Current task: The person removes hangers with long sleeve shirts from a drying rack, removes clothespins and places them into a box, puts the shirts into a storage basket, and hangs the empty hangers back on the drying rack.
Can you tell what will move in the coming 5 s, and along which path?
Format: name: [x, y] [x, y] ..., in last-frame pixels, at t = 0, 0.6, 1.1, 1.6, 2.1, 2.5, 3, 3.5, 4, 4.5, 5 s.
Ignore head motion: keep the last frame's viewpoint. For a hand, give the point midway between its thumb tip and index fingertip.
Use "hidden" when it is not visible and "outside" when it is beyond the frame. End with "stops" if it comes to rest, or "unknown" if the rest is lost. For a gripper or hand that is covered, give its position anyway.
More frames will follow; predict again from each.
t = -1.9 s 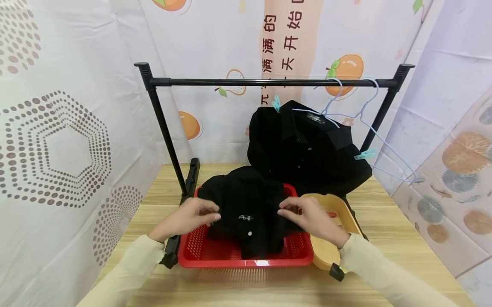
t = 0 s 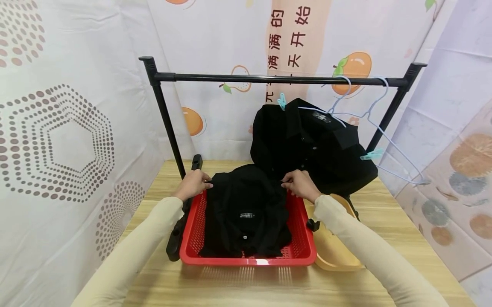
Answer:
black long sleeve shirt: [246, 211] [245, 205] [245, 207] [243, 213] [244, 212] [243, 213] [245, 214] [246, 214] [246, 212] [245, 212] [247, 224]
left hand: [209, 184] [203, 172] [199, 196] [204, 237] [208, 245] [211, 238] [206, 191] [205, 188] [203, 184] [205, 197] [207, 239]
right hand: [281, 185] [285, 173] [292, 198] [290, 239] [288, 245] [285, 240] [283, 192] [282, 188] [283, 182] [282, 193] [290, 242]

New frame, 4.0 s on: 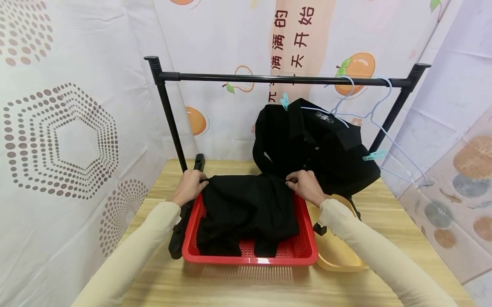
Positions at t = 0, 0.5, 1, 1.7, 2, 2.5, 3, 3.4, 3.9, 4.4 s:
black long sleeve shirt: [248, 211] [248, 212] [249, 223] stops
left hand: [205, 182] [208, 196] [209, 238] [211, 242] [219, 228] [215, 244] [216, 239] [217, 206] [219, 201] [216, 205]
right hand: [286, 182] [284, 192] [291, 241] [293, 251] [280, 236] [285, 250] [284, 247] [296, 208] [298, 202] [295, 207]

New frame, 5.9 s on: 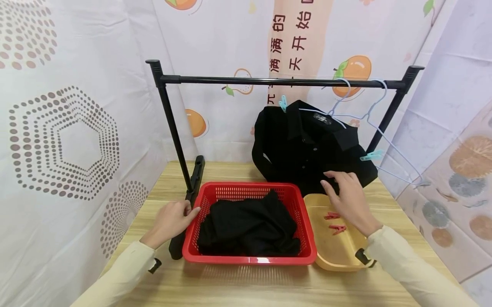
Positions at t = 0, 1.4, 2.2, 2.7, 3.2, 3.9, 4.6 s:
black long sleeve shirt: [311, 150] [310, 151] [308, 151] [298, 149] [288, 151] [289, 148] [277, 159]
light blue wire hanger: [330, 115] [331, 114] [322, 115] [307, 110] [295, 109] [294, 107] [280, 114]
teal clothespin: [371, 157] [371, 157] [369, 155] [362, 143] [351, 145] [355, 142] [344, 152]
teal clothespin: [283, 103] [283, 103] [277, 106] [259, 105] [244, 109] [244, 107] [225, 118]
left hand: [190, 216] [192, 222] [190, 224] stops
right hand: [325, 179] [376, 159] [371, 165] [363, 152] [351, 153] [356, 151] [344, 163]

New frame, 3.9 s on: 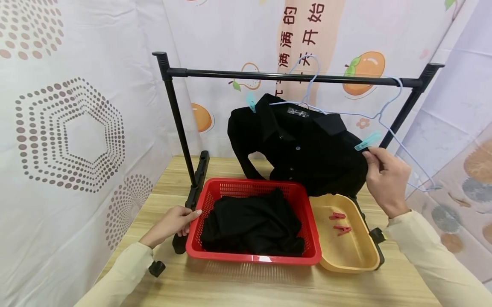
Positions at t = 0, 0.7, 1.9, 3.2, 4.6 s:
black long sleeve shirt: [297, 147] [283, 157] [264, 166] [251, 213] [252, 214]
light blue wire hanger: [304, 104] [289, 111] [271, 119] [255, 180] [253, 191]
teal clothespin: [367, 142] [355, 152] [345, 160] [314, 199] [311, 204]
teal clothespin: [251, 102] [231, 114] [197, 122] [202, 191] [204, 204]
left hand: [193, 221] [192, 221] [192, 222] [186, 204] [190, 221]
right hand: [367, 152] [353, 164] [341, 178] [317, 214] [312, 206]

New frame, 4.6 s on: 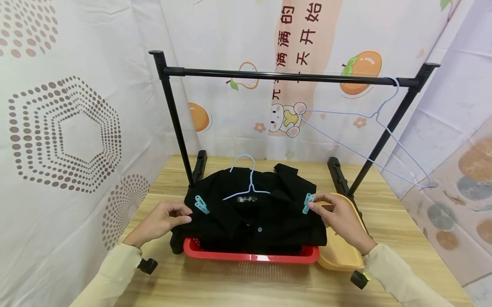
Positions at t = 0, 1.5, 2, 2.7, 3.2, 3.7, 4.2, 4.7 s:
teal clothespin: [308, 203] [310, 194] [312, 194] [322, 198] [332, 204] [337, 215] [332, 228] [334, 233]
right hand: [310, 205] [316, 192] [317, 192] [325, 195] [333, 201] [335, 213] [330, 224] [329, 224]

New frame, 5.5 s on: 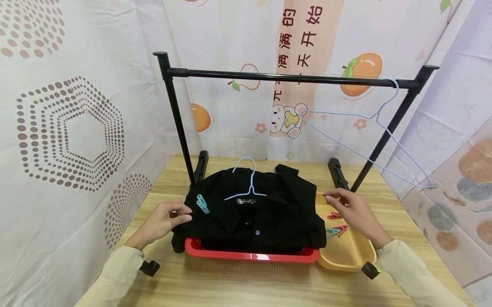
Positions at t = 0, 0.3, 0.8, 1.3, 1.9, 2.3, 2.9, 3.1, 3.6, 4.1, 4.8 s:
black long sleeve shirt: [250, 215] [250, 215] [250, 215] [250, 215] [249, 216] [248, 216] [248, 222] [248, 226] [267, 208] [263, 209] [260, 211]
right hand: [325, 199] [321, 198] [307, 202] [285, 205] [260, 204] [241, 205] [220, 205] [214, 204] [199, 201] [194, 211] [194, 212]

